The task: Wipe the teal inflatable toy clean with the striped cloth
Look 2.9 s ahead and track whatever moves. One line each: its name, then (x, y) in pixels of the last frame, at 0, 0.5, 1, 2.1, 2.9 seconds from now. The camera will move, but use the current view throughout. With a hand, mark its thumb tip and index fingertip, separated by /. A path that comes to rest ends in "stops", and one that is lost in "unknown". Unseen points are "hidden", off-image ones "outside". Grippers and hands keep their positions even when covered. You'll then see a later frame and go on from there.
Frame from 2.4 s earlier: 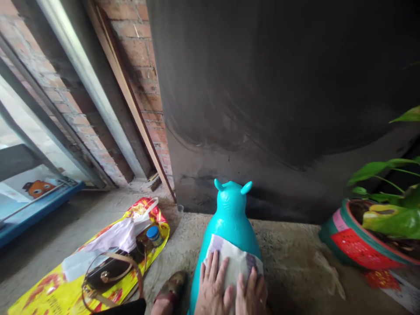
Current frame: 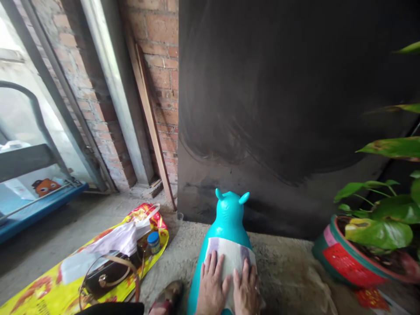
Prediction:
white and purple striped cloth: (230, 267) (227, 283) (229, 282) (227, 250) (226, 269)
left hand: (223, 276)/(222, 256) (217, 296)/(216, 275) (222, 299)/(217, 273) (221, 254)/(216, 238) (219, 277)/(215, 257)
right hand: (237, 272)/(244, 262) (233, 292)/(244, 279) (231, 291)/(244, 276) (231, 250)/(231, 237) (224, 287)/(226, 270)

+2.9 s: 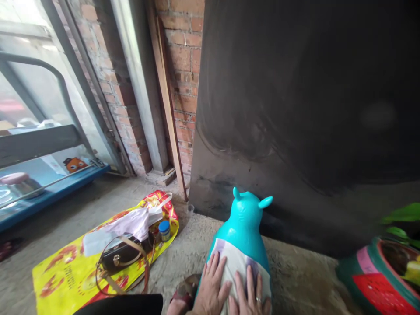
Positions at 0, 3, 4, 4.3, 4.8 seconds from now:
white and purple striped cloth: (238, 275) (233, 276) (238, 277) (240, 262) (236, 277)
left hand: (229, 282)/(226, 259) (221, 286)/(220, 263) (224, 281)/(222, 258) (228, 255)/(224, 238) (225, 283)/(221, 260)
right hand: (234, 294)/(237, 275) (234, 279)/(243, 264) (231, 292)/(233, 270) (236, 267)/(235, 250) (226, 310)/(229, 282)

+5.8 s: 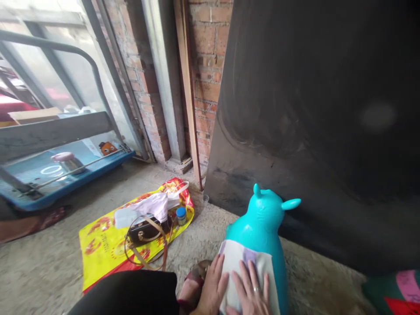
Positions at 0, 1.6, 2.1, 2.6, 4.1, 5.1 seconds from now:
white and purple striped cloth: (244, 275) (252, 257) (249, 255) (249, 270) (262, 274) (249, 277)
right hand: (231, 294)/(230, 270) (247, 260)/(262, 241) (254, 259)/(268, 241) (260, 280)/(276, 266) (282, 289)/(281, 275) (254, 287)/(265, 277)

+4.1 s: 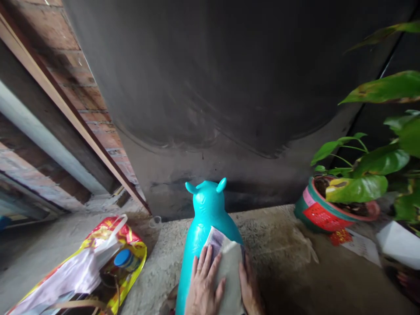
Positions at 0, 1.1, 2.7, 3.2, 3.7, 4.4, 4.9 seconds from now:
white and purple striped cloth: (224, 266) (216, 278) hidden hidden hidden (214, 300) (214, 298)
left hand: (220, 276)/(221, 255) (200, 292)/(198, 271) unknown
right hand: (243, 266)/(243, 252) (222, 284)/(230, 265) unknown

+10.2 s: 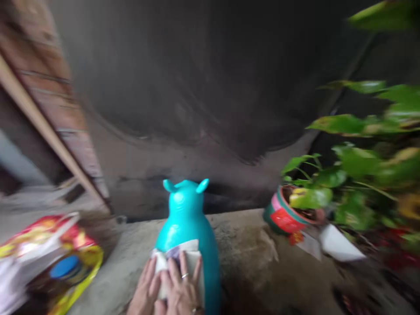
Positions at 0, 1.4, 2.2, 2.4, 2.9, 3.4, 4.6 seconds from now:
white and purple striped cloth: (176, 270) (176, 261) (179, 283) (179, 266) (181, 267) (187, 264) (181, 264)
left hand: (155, 274)/(155, 259) (164, 257)/(160, 243) (163, 297)/(157, 278) (170, 269)/(164, 252) (168, 281)/(164, 263) (179, 278)/(175, 255) (172, 278)/(166, 258)
right hand: (163, 305)/(160, 268) (167, 278)/(167, 256) (183, 289)/(197, 269) (186, 254)/(197, 238) (193, 258)/(202, 243) (199, 257)/(201, 247) (191, 261)/(192, 247)

